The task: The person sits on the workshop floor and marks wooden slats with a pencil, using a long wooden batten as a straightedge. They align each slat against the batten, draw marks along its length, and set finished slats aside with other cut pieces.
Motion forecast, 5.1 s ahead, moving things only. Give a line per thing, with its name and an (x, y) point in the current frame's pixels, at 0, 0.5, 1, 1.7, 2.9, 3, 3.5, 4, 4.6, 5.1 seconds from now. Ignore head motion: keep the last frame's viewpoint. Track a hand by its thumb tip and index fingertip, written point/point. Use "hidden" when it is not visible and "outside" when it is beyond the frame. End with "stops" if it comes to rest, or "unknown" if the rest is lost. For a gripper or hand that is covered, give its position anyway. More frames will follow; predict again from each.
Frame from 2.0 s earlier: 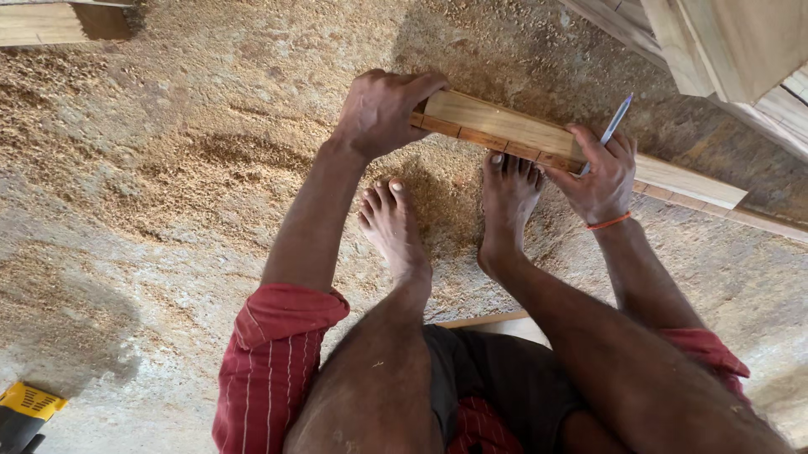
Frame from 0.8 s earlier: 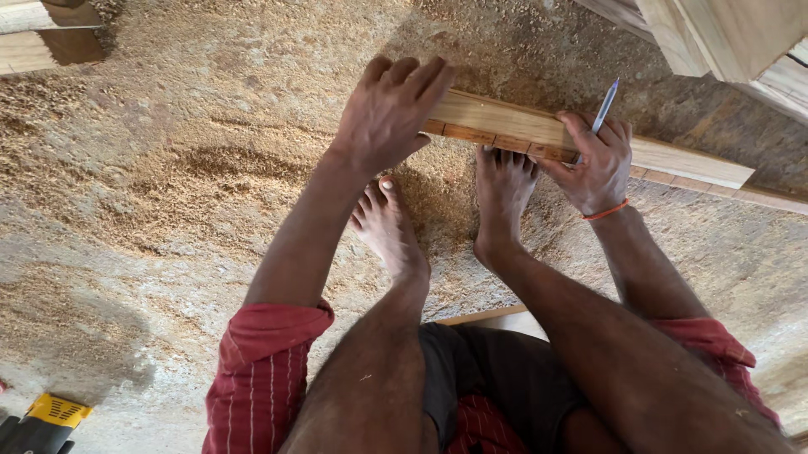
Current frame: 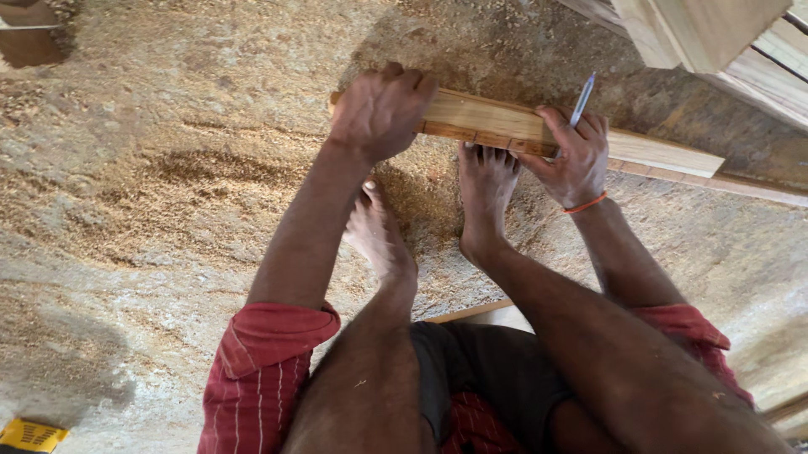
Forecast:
light blue pen: (579, 107) (569, 105) (558, 107) (569, 108) (574, 111) (575, 111) (576, 112) (575, 112) (573, 105) (552, 105)
left hand: (411, 94)/(422, 83) (408, 114)/(416, 84) (428, 123)/(421, 77) (386, 128)/(370, 87) (389, 122)/(372, 114) (388, 122)/(371, 114) (385, 124)/(372, 115) (384, 121)/(372, 115) (399, 128)/(407, 59) (424, 106)/(407, 68)
right hand: (511, 152)/(540, 113) (508, 158)/(534, 112) (502, 159)/(528, 113) (509, 157)/(533, 117) (507, 153)/(537, 122) (507, 151)/(536, 122) (508, 153)/(538, 123) (507, 151)/(537, 122) (505, 155)/(533, 116) (490, 156)/(520, 109)

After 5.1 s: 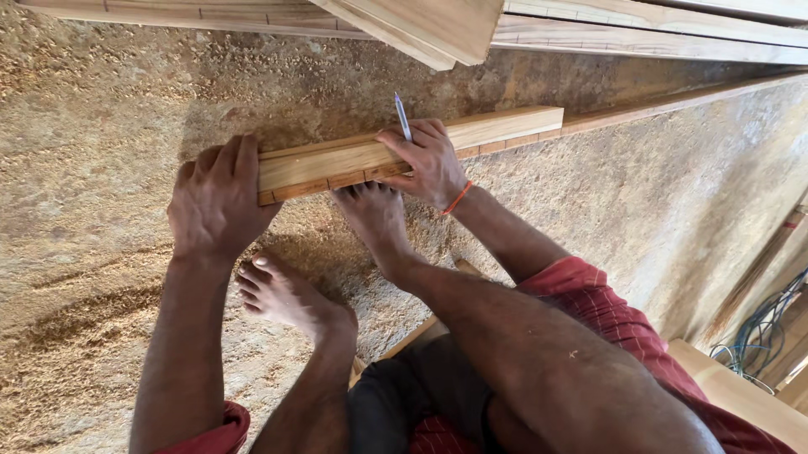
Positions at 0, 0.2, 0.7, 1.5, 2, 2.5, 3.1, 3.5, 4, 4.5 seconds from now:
light blue pen: (403, 119) (402, 119) (412, 115) (422, 111) (419, 127) (353, 169) (346, 176) (347, 176) (345, 175) (348, 163)
pale wooden slat: (398, 146) (398, 146) (394, 147) (404, 142) (394, 145) (407, 143) (411, 144) stops
left hand: (281, 169)/(249, 142) (273, 169)/(251, 156) (278, 190)/(254, 146) (264, 168)/(269, 150) (275, 159)/(270, 149) (279, 165)/(273, 147) (288, 169)/(273, 152) (287, 171)/(273, 154) (283, 176)/(273, 156) (281, 175)/(274, 155)
right hand: (373, 183)/(375, 134) (376, 185)/(377, 135) (383, 179)/(387, 134) (391, 172)/(394, 130) (388, 162)/(381, 132) (337, 173)/(334, 169) (325, 182)/(328, 176) (324, 178)/(330, 175) (321, 179)/(328, 175) (328, 169)/(335, 165)

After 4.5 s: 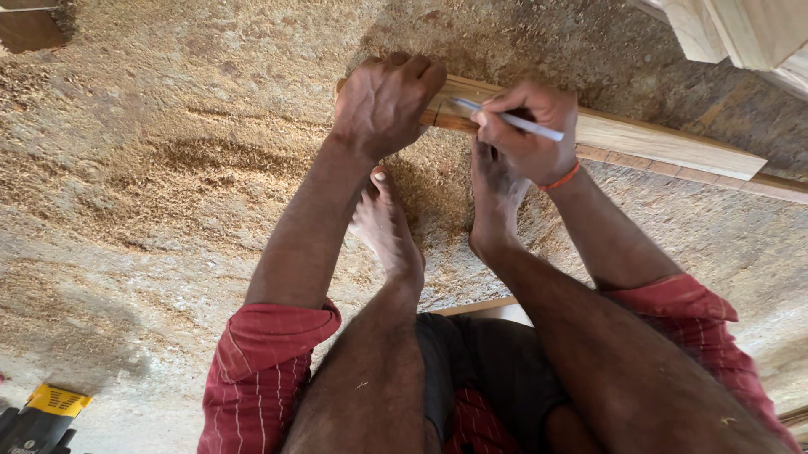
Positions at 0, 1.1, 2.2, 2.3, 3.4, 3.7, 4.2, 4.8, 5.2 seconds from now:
light blue pen: (509, 119) (543, 148) (542, 146) (545, 146) (573, 116) (549, 114) (554, 113) (558, 111) (561, 110)
pale wooden slat: (582, 127) (560, 118) (558, 115) (556, 115) (539, 120) (528, 116) (523, 115) (530, 113) (530, 113)
long marked wooden batten: (664, 168) (667, 168) (665, 168) (666, 167) (646, 165) (629, 161) stops
left hand: (425, 101)/(431, 78) (409, 95)/(419, 82) (409, 101)/(417, 83) (409, 100)/(417, 82) (380, 64)/(387, 64) (395, 75)/(406, 53) (440, 80)/(438, 81) (440, 86)/(454, 56) (443, 91)/(451, 73)
right hand: (485, 116)/(494, 115) (519, 142)/(532, 141) (520, 141)/(531, 142) (523, 138)/(532, 138) (536, 142)/(557, 103) (523, 142)/(535, 102) (524, 147)/(538, 99) (524, 143)/(541, 101) (525, 144)/(545, 103)

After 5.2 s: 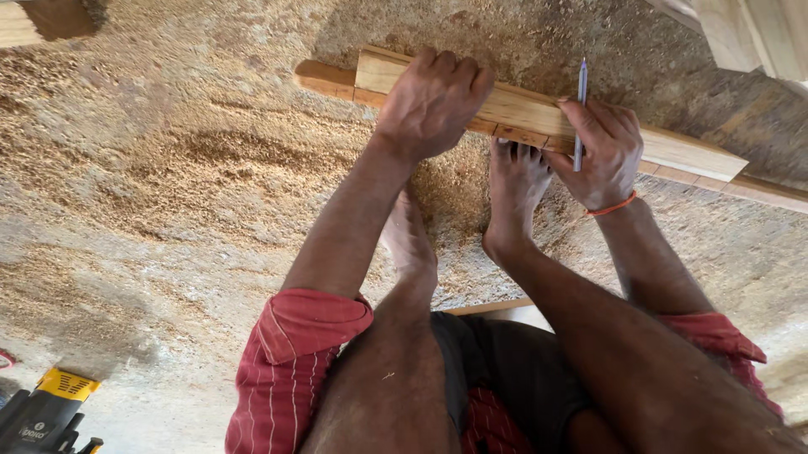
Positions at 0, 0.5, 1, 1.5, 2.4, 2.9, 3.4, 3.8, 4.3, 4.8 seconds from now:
light blue pen: (581, 113) (606, 124) (562, 144) (552, 144) (590, 135) (600, 163) (594, 163) (596, 160) (594, 163) (636, 175)
pale wooden slat: (550, 116) (545, 114) (543, 112) (542, 111) (542, 114) (536, 116) stops
long marked wooden batten: (649, 168) (672, 174) (644, 166) (642, 165) (647, 167) (673, 174) (671, 175) (671, 174) (669, 175) (706, 180)
left hand: (464, 91)/(472, 73) (463, 86)/(469, 75) (458, 93)/(467, 81) (453, 92)/(461, 85) (453, 88)/(463, 80) (445, 94)/(452, 89) (443, 98)/(447, 90) (444, 105)/(449, 87) (445, 105)/(449, 82) (437, 100)/(443, 86)
right hand: (543, 147)/(566, 106) (605, 147)/(594, 106) (531, 138)/(538, 134) (525, 134)/(532, 132) (558, 128)/(562, 127) (575, 152)/(582, 151) (569, 150)/(576, 151) (569, 150)/(577, 150) (568, 150)/(576, 150) (615, 159)/(618, 157)

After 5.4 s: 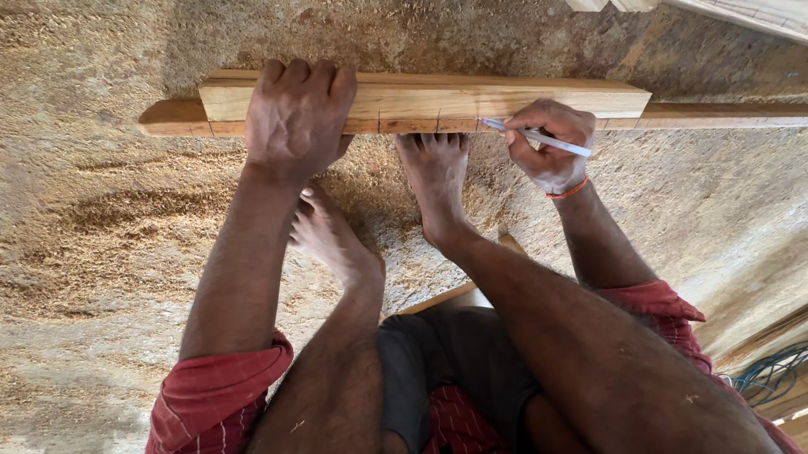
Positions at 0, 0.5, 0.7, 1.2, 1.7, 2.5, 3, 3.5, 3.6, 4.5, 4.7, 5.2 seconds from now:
light blue pen: (538, 137) (538, 136) (537, 135) (583, 132) (584, 135) (584, 131) (585, 130) (585, 132) (585, 133) (561, 124) (551, 125) (542, 130)
pale wooden slat: (431, 100) (431, 100) (430, 99) (427, 98) (427, 99) (426, 100) (426, 99) (427, 99) (427, 99) (348, 98) stops
long marked wooden batten: (602, 124) (602, 123) (602, 123) (521, 124) (517, 124) (517, 125) (517, 124) (517, 125) (518, 125) (474, 123) stops
left hand: (328, 98)/(328, 93) (333, 110)/(329, 92) (333, 109)/(329, 90) (329, 92)/(330, 86) (321, 92)/(323, 97) (320, 95)/(323, 94) (321, 96)/(324, 95) (321, 95)/(324, 95) (321, 95)/(322, 97) (253, 99)/(202, 115) (255, 100)/(203, 115) (266, 102)/(206, 110)
right hand: (509, 126)/(510, 124) (508, 124)/(511, 121) (510, 123)/(513, 121) (557, 123)/(557, 120) (555, 127)/(559, 123) (556, 124)/(560, 121) (558, 122)/(560, 119) (558, 123)/(561, 121) (557, 123)/(559, 120) (534, 117)/(535, 112) (524, 118)/(526, 113) (515, 126)/(518, 124)

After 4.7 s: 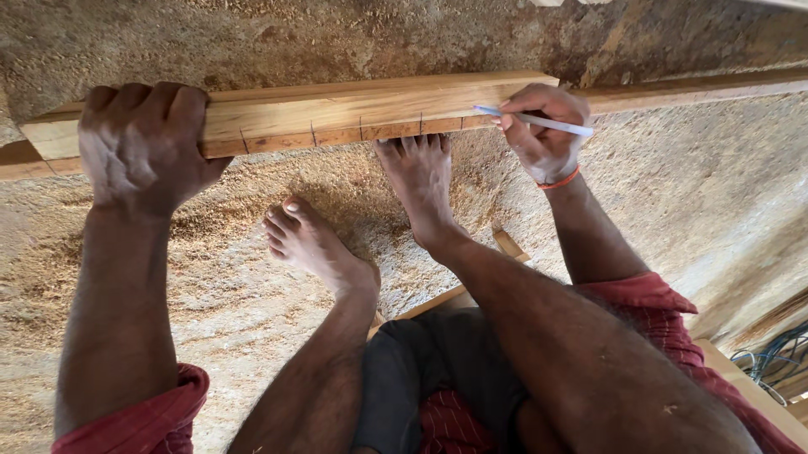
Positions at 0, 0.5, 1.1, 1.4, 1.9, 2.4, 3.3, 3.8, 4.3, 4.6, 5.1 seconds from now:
light blue pen: (533, 120) (524, 126) (526, 121) (525, 125) (527, 124) (578, 110) (574, 124) (574, 119) (575, 120) (576, 121) (590, 115)
right hand: (504, 114)/(506, 109) (497, 124)/(500, 121) (494, 116)/(499, 116) (495, 118)/(500, 117) (495, 120)/(501, 118) (553, 103)/(553, 102) (541, 117)/(546, 114) (542, 115)/(548, 112) (543, 114)/(547, 112) (542, 116)/(547, 112) (566, 104)/(563, 107)

